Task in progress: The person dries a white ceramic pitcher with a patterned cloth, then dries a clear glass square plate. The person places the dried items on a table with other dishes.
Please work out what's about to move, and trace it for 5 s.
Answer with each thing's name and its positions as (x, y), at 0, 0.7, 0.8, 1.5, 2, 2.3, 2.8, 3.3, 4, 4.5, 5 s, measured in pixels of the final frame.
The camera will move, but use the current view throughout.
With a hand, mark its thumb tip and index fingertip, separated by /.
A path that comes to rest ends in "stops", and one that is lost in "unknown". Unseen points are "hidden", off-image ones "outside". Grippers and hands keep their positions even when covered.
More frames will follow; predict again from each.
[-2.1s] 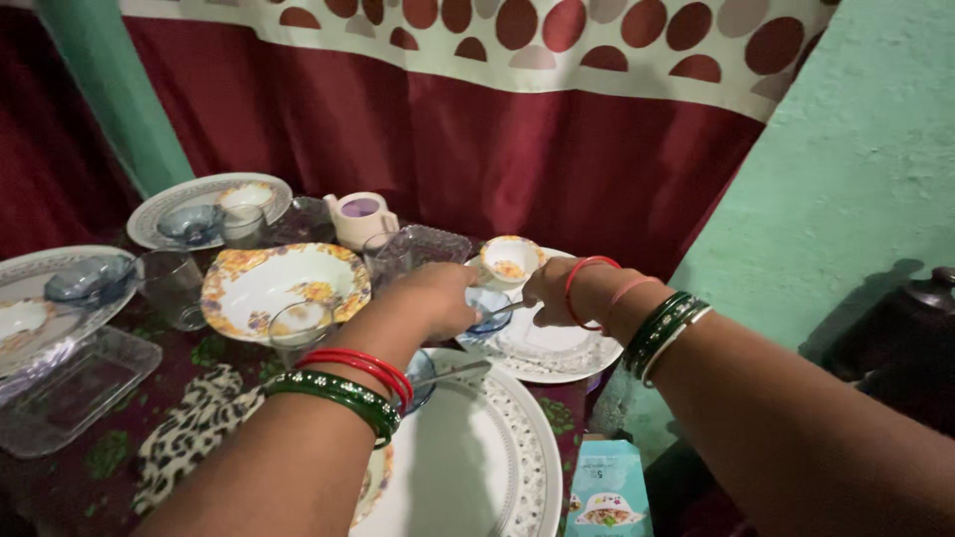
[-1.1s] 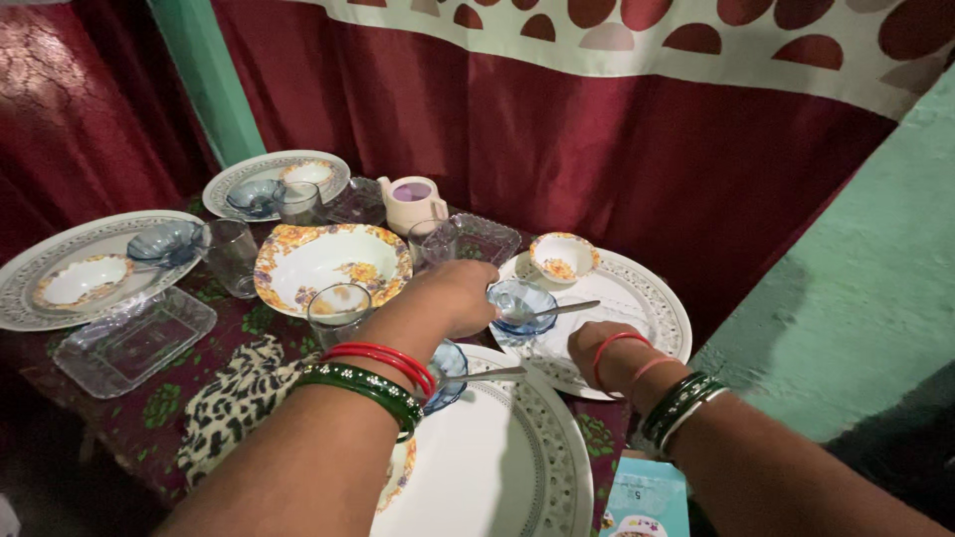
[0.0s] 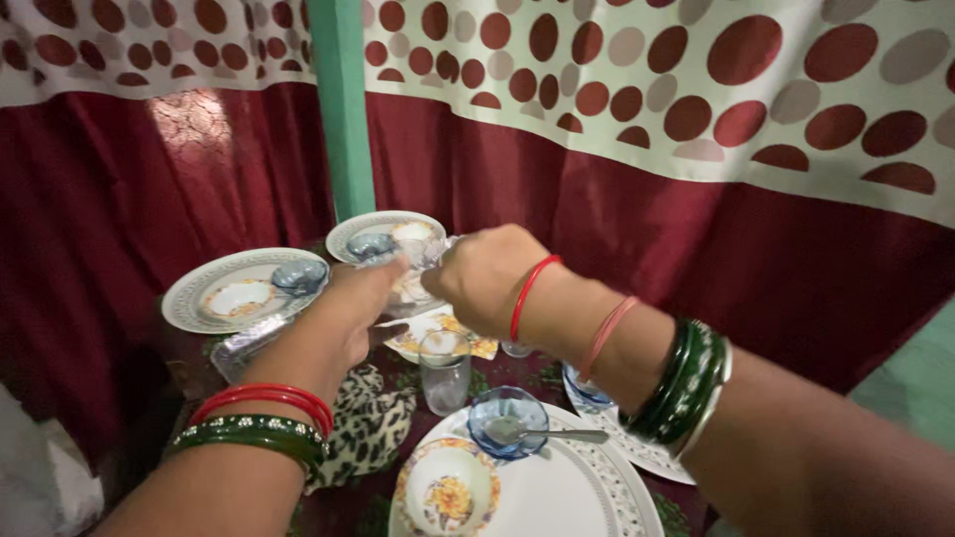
clear glass square plate: (418, 277) (189, 299) (172, 300) (122, 305) (174, 310) (215, 332) (225, 308) (256, 308) (256, 308) (238, 306) (310, 341)
leopard-print cloth: (363, 425) (363, 425) (363, 425) (261, 321) (314, 376) (349, 405) (271, 473) (309, 444) (374, 414) (377, 411) (388, 406)
left hand: (396, 261)/(398, 275) (167, 298)/(177, 289) (147, 298)/(160, 292) (98, 282)/(135, 292) (182, 279)/(209, 284) (191, 308)/(208, 312) (191, 291)/(200, 294) (206, 294)/(208, 293) (207, 296)/(227, 299) (213, 318)/(234, 320) (276, 356)/(312, 361)
right hand: (467, 300)/(452, 294) (353, 381)/(357, 352) (339, 416)/(346, 373) (283, 337)/(269, 308) (335, 382)/(318, 358) (352, 421)/(361, 390) (306, 475)/(283, 451) (351, 450)/(317, 438) (368, 452)/(356, 431) (366, 455)/(350, 427) (396, 446)/(377, 418)

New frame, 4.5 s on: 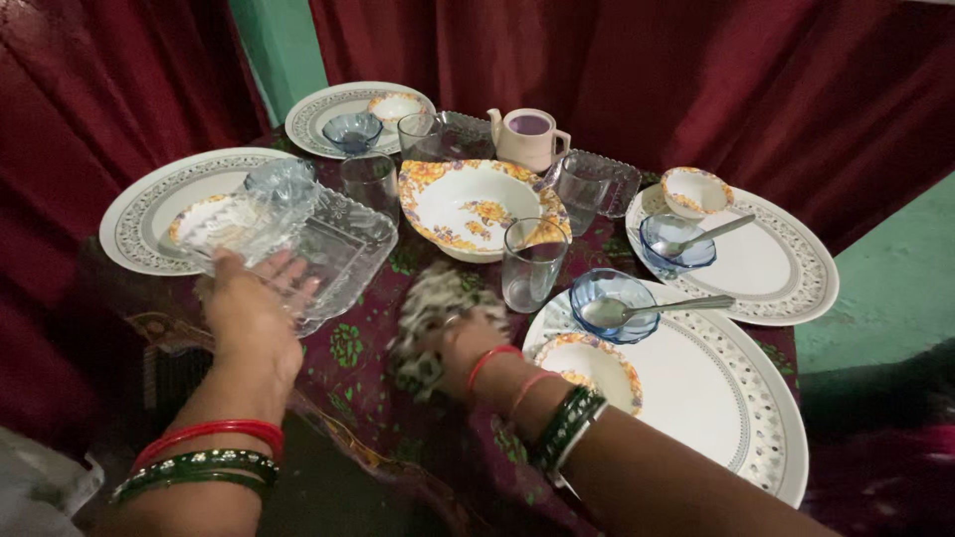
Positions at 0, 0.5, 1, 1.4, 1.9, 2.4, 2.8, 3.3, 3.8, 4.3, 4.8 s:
clear glass square plate: (261, 236) (369, 265) (390, 293) (345, 210) outside outside outside outside hidden hidden hidden
leopard-print cloth: (440, 328) (449, 320) (459, 347) (430, 339) outside outside outside outside hidden hidden hidden
left hand: (219, 256)/(237, 254) (304, 289)/(345, 287) (342, 318)/(365, 319) (274, 226)/(315, 229) outside outside outside unknown
right hand: (445, 375)/(415, 349) (474, 359)/(442, 334) (491, 354)/(457, 327) (465, 345)/(422, 331) (329, 16)/outside outside outside (262, 73)/outside outside unknown

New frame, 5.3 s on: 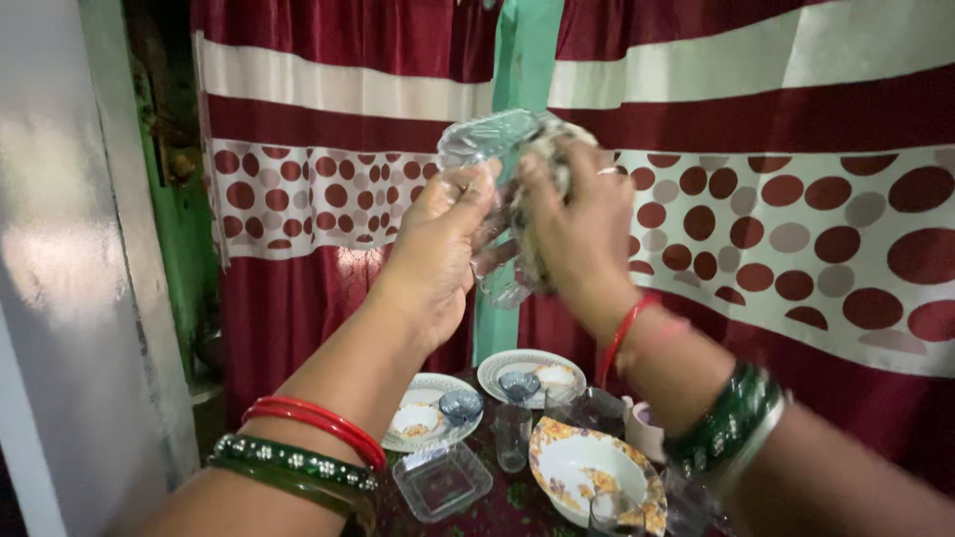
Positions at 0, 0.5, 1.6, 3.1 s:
clear glass square plate: (503, 201) (470, 175) (456, 251) (443, 237)
leopard-print cloth: (549, 194) (503, 182) (559, 268) (472, 266)
left hand: (482, 178)/(491, 172) (465, 165)/(478, 164) (414, 218)/(435, 191) (397, 191)/(418, 179)
right hand: (515, 159)/(543, 133) (486, 194)/(520, 155) (566, 279)/(524, 234) (475, 302)/(462, 248)

